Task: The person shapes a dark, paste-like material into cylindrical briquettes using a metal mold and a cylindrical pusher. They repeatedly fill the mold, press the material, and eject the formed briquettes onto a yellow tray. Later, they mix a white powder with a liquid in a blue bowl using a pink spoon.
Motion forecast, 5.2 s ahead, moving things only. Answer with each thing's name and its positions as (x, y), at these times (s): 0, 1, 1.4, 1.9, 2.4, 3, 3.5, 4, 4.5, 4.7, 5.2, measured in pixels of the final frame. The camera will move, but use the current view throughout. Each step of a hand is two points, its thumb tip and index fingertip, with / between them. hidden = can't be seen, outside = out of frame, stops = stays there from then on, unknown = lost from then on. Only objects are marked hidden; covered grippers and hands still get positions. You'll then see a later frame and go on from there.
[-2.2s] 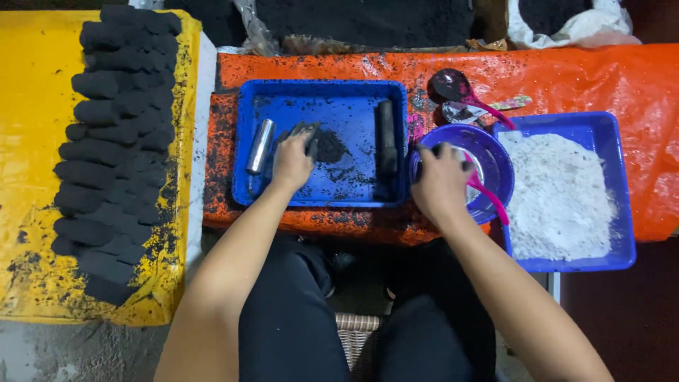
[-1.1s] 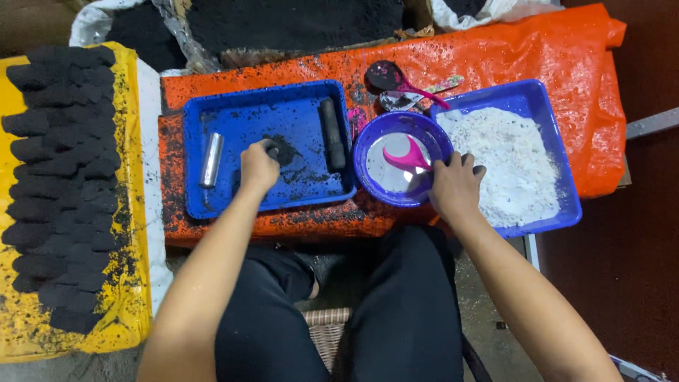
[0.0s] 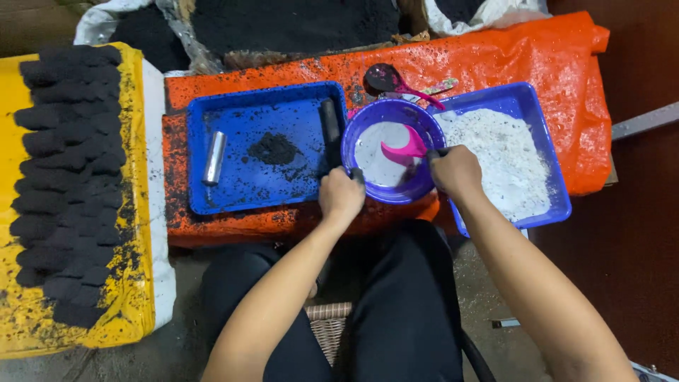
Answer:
round purple-blue plastic bowl: (393, 150) (274, 128) (259, 117) (257, 119) (260, 126) (265, 126) (259, 123) (261, 130) (250, 122) stops
bright pink plastic spoon: (416, 152) (299, 137) (263, 120) (275, 93) (252, 120) (269, 156) (291, 109) (278, 108) (232, 152) (243, 162) (229, 116)
left hand: (358, 171)/(354, 180) (235, 159)/(236, 160) (215, 149)/(210, 143) (209, 145)/(215, 144) (219, 150)/(224, 151) (226, 153)/(222, 147) (208, 149)/(219, 149) (216, 150)/(224, 147) (202, 150)/(213, 147) stops
right hand: (431, 158)/(434, 161) (308, 154)/(319, 155) (293, 154)/(278, 111) (300, 127)/(298, 106) (276, 163)/(272, 135) (294, 188)/(288, 166) (312, 126)/(305, 101) (297, 118)/(296, 107) (257, 162)/(248, 156) (268, 167)/(260, 162) (249, 126)/(248, 125)

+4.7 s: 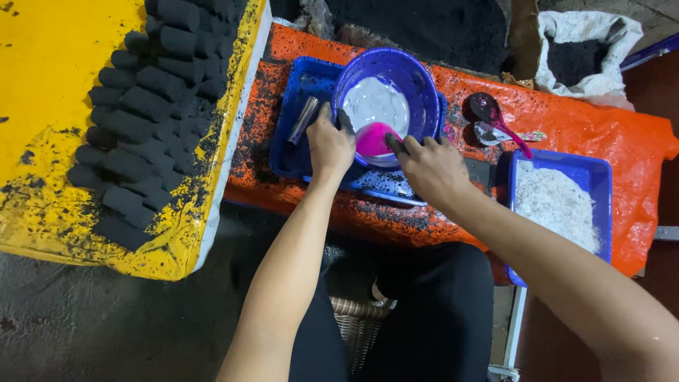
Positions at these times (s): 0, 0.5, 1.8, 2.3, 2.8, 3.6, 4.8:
round purple-blue plastic bowl: (386, 106) (398, 104) (400, 94) (390, 100) (396, 117) (391, 108) (377, 144)
bright pink plastic spoon: (384, 141) (397, 92) (416, 79) (384, 117) (384, 152) (401, 90) (407, 133)
left hand: (339, 112)/(340, 111) (351, 114)/(351, 112) (352, 106)/(354, 111) (343, 114)/(349, 120) (351, 129)/(355, 133) (344, 114)/(337, 106) (340, 129)/(337, 119)
right hand: (411, 156)/(399, 148) (415, 110)/(410, 107) (431, 116)/(428, 95) (403, 155)/(394, 120) (404, 187)/(395, 154) (415, 125)/(412, 101) (423, 168)/(419, 138)

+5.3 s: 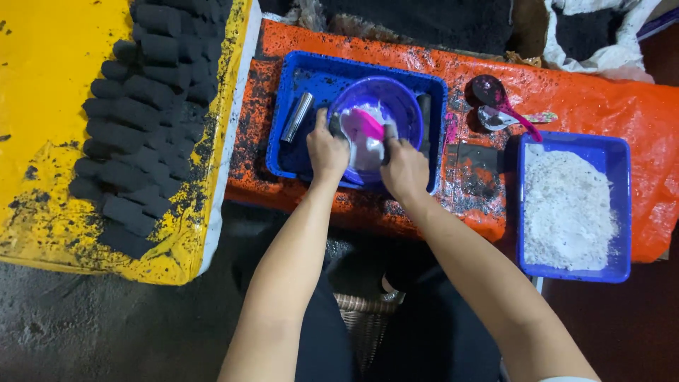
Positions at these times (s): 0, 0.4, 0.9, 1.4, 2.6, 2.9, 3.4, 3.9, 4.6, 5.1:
bright pink plastic spoon: (376, 128) (367, 151) (366, 120) (366, 160) (376, 142) (402, 105) (382, 146) (389, 148) (390, 128) (373, 152)
left hand: (336, 124)/(332, 110) (331, 121)/(328, 114) (338, 114)/(338, 106) (330, 112)/(332, 110) (328, 115)/(326, 109) (330, 115)/(328, 110) (323, 121)/(323, 115) (318, 125)/(315, 121) (324, 122)/(322, 117) (323, 122)/(320, 119)
right hand: (389, 161)/(387, 144) (392, 179)/(375, 150) (388, 150)/(379, 132) (387, 185)/(378, 172) (397, 166)/(389, 148) (423, 133)/(414, 108) (391, 187)/(393, 159) (405, 178)/(400, 148) (402, 160)/(400, 136) (389, 181)/(385, 156)

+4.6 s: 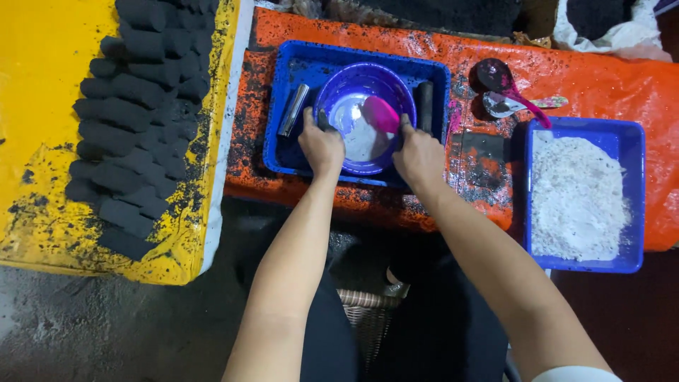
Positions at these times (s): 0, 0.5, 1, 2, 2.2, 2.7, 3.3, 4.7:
bright pink plastic spoon: (390, 120) (373, 145) (398, 104) (388, 118) (403, 105) (364, 127) (389, 103) (391, 134)
right hand: (404, 153)/(402, 127) (390, 175)/(385, 149) (417, 132)/(411, 107) (409, 149)/(401, 119) (418, 136)/(416, 103) (383, 156)/(375, 136) (412, 111)/(402, 98) (399, 140)/(411, 138)

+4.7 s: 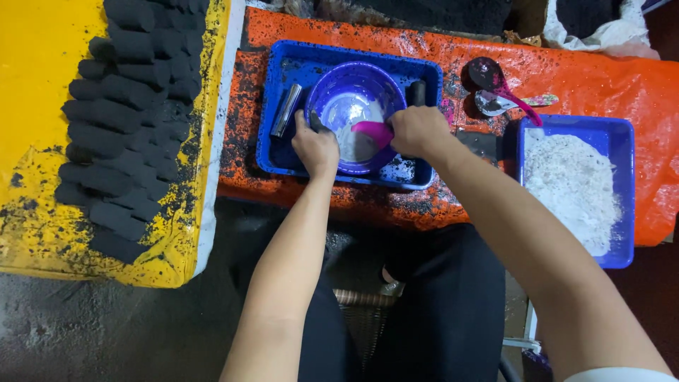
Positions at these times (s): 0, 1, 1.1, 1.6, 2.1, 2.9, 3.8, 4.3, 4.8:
bright pink plastic spoon: (383, 133) (378, 113) (382, 107) (368, 112) (358, 98) (374, 142) (381, 152) (384, 113) (387, 142)
right hand: (391, 138)/(403, 136) (396, 134)/(385, 125) (410, 125)/(399, 114) (401, 117)/(397, 119) (386, 107)/(368, 96) (402, 165)/(388, 144) (402, 160)/(394, 154) (402, 138)/(394, 119) (402, 162)/(401, 156)

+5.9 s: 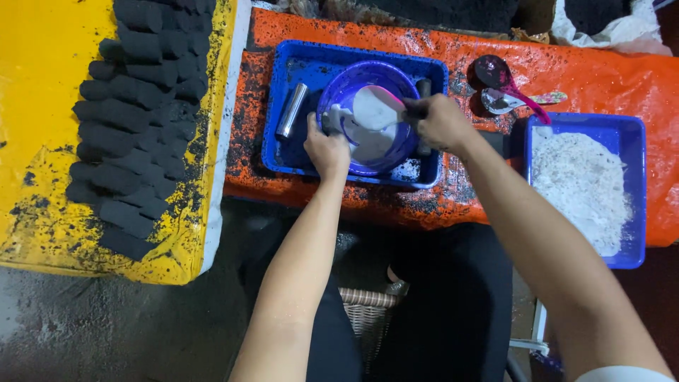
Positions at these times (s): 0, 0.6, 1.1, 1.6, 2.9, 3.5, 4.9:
bright pink plastic spoon: (395, 107) (379, 104) (397, 99) (389, 144) (393, 103) (378, 93) (406, 126)
left hand: (325, 118)/(321, 110) (333, 134)/(315, 110) (322, 117)/(319, 114) (323, 118)/(322, 114) (320, 121)/(320, 117) (335, 106)/(329, 106) (336, 105)/(334, 102)
right hand: (405, 131)/(398, 117) (412, 102)/(385, 87) (416, 114)/(412, 107) (406, 158)/(404, 153) (432, 127)/(418, 109) (400, 105)/(396, 103) (424, 145)/(421, 133)

